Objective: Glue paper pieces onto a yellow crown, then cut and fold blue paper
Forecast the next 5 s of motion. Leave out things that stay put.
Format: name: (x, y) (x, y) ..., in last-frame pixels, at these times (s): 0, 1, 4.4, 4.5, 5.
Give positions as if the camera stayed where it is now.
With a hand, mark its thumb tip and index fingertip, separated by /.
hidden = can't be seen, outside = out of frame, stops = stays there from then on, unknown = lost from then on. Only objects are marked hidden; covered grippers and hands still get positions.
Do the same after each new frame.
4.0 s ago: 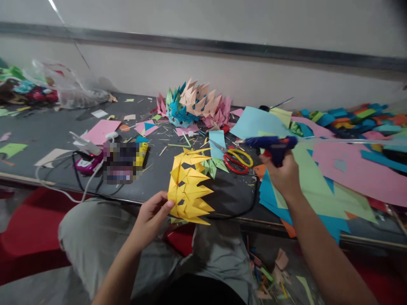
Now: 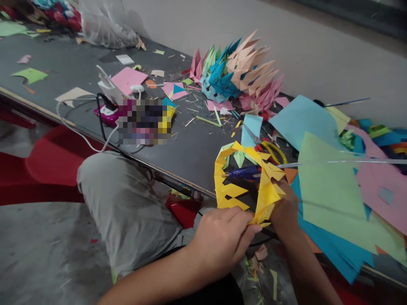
yellow paper crown: (247, 185) (251, 180) (258, 203) stops
blue hot glue gun: hidden (290, 169) (320, 179) stops
left hand: (260, 226)/(252, 228) (254, 221)/(249, 221) (278, 264)/(263, 251) (279, 266)/(263, 251) (278, 262)/(264, 251)

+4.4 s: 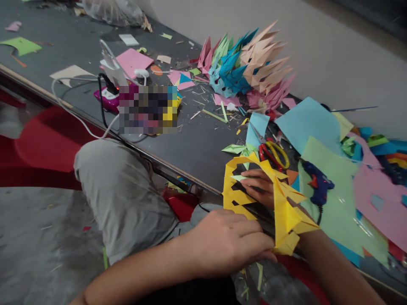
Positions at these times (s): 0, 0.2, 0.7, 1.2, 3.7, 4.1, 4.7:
green folded paper diamond: (240, 178) (237, 179) (233, 180) (231, 179) hidden hidden hidden
right hand: (246, 187)/(243, 185) (246, 189)/(236, 184) (240, 188)/(231, 183) (238, 188)/(229, 182) (238, 195)/(232, 175) stops

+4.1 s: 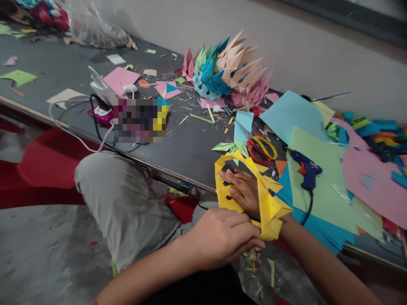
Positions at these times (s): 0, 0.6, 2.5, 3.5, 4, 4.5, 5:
yellow paper crown: (251, 195) (250, 194) (241, 157) (230, 153) (233, 153) (241, 143) (259, 141)
blue hot glue gun: (308, 169) (308, 169) (308, 169) (307, 152) (285, 152) (290, 152) (288, 165)
green folded paper diamond: hidden hidden (230, 179) hidden hidden hidden (224, 153)
left hand: (268, 247)/(254, 239) (268, 245)/(254, 239) (227, 191)/(227, 187) (218, 188)/(221, 189) (217, 186)/(222, 186) (217, 175)/(225, 168) (303, 226)/(298, 219)
right hand: (231, 191)/(224, 171) (229, 190)/(223, 171) (234, 151)/(226, 147) (299, 164)/(307, 161) (280, 165)/(288, 157) (280, 165)/(287, 161) (277, 171)/(289, 173)

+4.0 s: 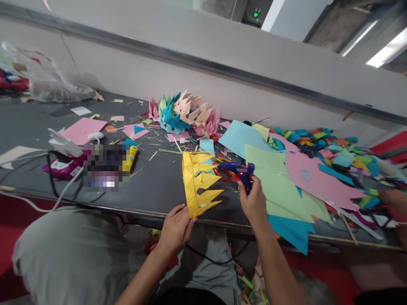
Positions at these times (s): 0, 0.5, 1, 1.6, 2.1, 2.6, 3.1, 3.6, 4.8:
yellow paper crown: (198, 183) (202, 174) (208, 173) (208, 173) (208, 173) (213, 179) (209, 189) (207, 194) (207, 194)
blue hot glue gun: (240, 171) (245, 170) (247, 182) (250, 183) (254, 182) (257, 181) (221, 188) stops
green folded paper diamond: hidden hidden (195, 182) (195, 182) (195, 182) (202, 190) (207, 199) (207, 203) (208, 203)
left hand: (193, 217)/(199, 216) (191, 206)/(196, 197) (262, 235)/(261, 230) (275, 235)/(279, 247) (252, 228)/(256, 213) (224, 206)/(227, 204) (218, 222)/(223, 212) (223, 226)/(228, 215) (223, 224)/(227, 214)
right hand: (241, 183)/(246, 175) (241, 183)/(247, 177) (240, 189)/(250, 188) (242, 192)/(255, 192) unknown

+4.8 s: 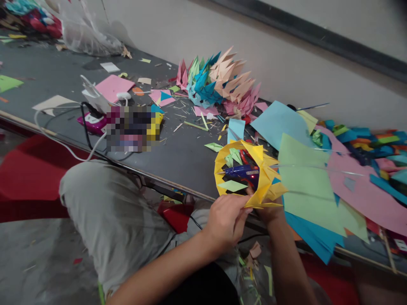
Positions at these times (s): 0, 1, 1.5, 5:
yellow paper crown: (248, 175) (249, 176) (249, 176) (238, 179)
blue hot glue gun: (245, 173) (246, 173) hidden (302, 177)
green folded paper diamond: (232, 186) (232, 186) (232, 186) (225, 190)
left hand: (250, 210)/(256, 202) (251, 211)/(257, 203) (252, 212)/(259, 205) (243, 216)/(248, 206)
right hand: (248, 190)/(249, 183) (255, 186)/(253, 184) unknown

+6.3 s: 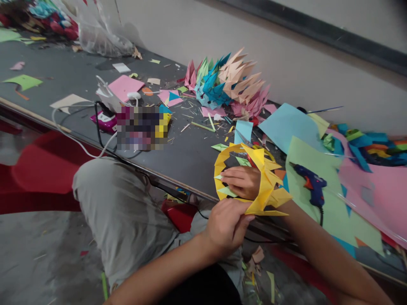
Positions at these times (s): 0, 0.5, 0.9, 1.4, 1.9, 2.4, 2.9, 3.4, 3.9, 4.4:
yellow paper crown: (249, 180) (250, 179) (252, 180) (252, 181) (253, 181) (253, 182) (253, 182) (255, 181) (254, 183) (259, 175)
blue hot glue gun: (313, 181) (313, 181) (313, 181) (313, 181) (313, 181) (313, 181) (313, 181) (313, 181) (312, 179) (322, 177)
green folded paper diamond: (228, 191) (229, 192) (230, 194) (229, 194) (230, 193) (232, 193) (230, 193) (236, 192) (237, 193) (237, 182)
green folded paper diamond: (220, 177) (220, 177) (222, 178) (222, 178) (222, 178) (223, 179) (224, 178) (233, 179) (235, 180) (229, 160)
left hand: (253, 218)/(258, 211) (252, 217)/(258, 211) (253, 218)/(258, 212) (254, 219)/(260, 213) (255, 220)/(260, 214) (256, 220)/(261, 214) (255, 219)/(260, 214) (254, 217)/(261, 211) (252, 219)/(259, 212) (268, 209)/(272, 198)
right hand: (229, 186)/(220, 181) (229, 186)/(220, 182) (229, 185)/(221, 183) (228, 183)/(221, 181) (230, 184)/(220, 178) (230, 184)/(220, 177) (231, 189)/(220, 181) (241, 189)/(231, 177) (305, 176)/(324, 185) (319, 179)/(318, 187)

